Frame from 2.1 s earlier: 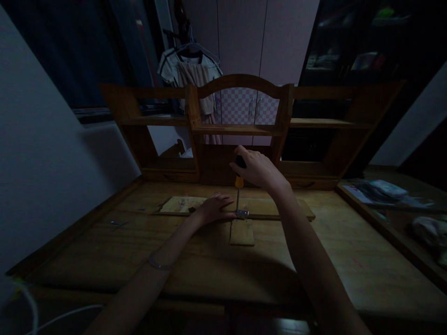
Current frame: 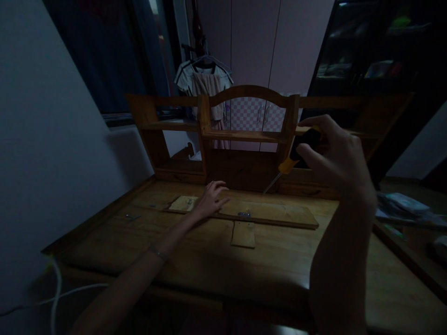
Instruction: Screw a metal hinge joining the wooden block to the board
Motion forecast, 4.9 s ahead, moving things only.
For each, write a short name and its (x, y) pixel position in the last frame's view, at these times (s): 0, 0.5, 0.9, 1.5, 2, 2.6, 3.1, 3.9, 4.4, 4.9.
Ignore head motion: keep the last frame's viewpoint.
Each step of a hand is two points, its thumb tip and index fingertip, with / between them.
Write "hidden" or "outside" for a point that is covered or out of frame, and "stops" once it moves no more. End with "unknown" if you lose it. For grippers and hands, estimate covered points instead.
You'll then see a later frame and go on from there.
yellow and black screwdriver: (286, 166) (289, 166) (289, 166) (279, 169) (275, 170) (261, 181) (259, 182) (257, 182) (254, 184) (254, 186)
right hand: (300, 145)/(299, 125) (306, 146)/(303, 124) (305, 145)/(300, 126) (287, 150)/(282, 135) (281, 151)/(276, 137) (263, 165)/(259, 156) (261, 166)/(257, 157) (260, 168)/(256, 161) (255, 170)/(249, 161) (247, 172)/(255, 170)

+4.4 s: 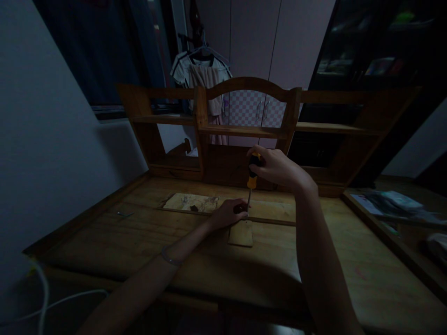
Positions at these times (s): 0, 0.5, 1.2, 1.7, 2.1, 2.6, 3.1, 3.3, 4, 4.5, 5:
left hand: (247, 214)/(250, 210) (248, 215)/(252, 210) (252, 223)/(250, 205) stops
right hand: (254, 166)/(248, 157) (245, 169)/(253, 166) (244, 165)/(246, 164) (251, 165)/(247, 160) (252, 167)/(248, 161) (251, 166)/(249, 161) (248, 171)/(248, 164) (252, 170)/(250, 165) (251, 171)/(250, 165) (253, 170)/(250, 162) (256, 169)/(251, 161)

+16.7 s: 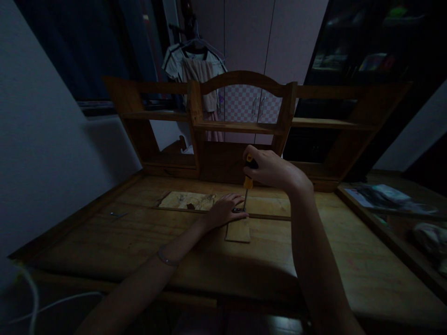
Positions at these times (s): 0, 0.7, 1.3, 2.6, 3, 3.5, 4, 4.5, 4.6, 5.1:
left hand: (248, 217)/(247, 200) (248, 217)/(247, 201) (248, 218)/(247, 201) (249, 215)/(242, 210) (248, 215)/(242, 210) (229, 218)/(234, 197) (230, 213)/(232, 198) stops

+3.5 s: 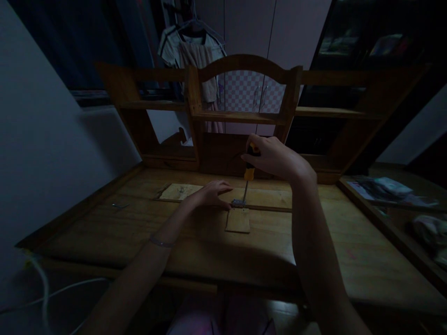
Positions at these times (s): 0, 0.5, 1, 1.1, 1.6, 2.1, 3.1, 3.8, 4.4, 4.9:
yellow and black screwdriver: (249, 172) (249, 171) (248, 169) (249, 169) (250, 171) (248, 170) (247, 171) (251, 170) (249, 168) (245, 163)
right hand: (244, 157)/(248, 151) (247, 156)/(246, 149) (246, 155)/(247, 147) (247, 154)/(247, 147) (246, 153)/(249, 148) (245, 158)/(245, 147) (243, 155)/(243, 148) (251, 152)/(250, 148) (246, 148)/(245, 146) (246, 143)/(243, 138)

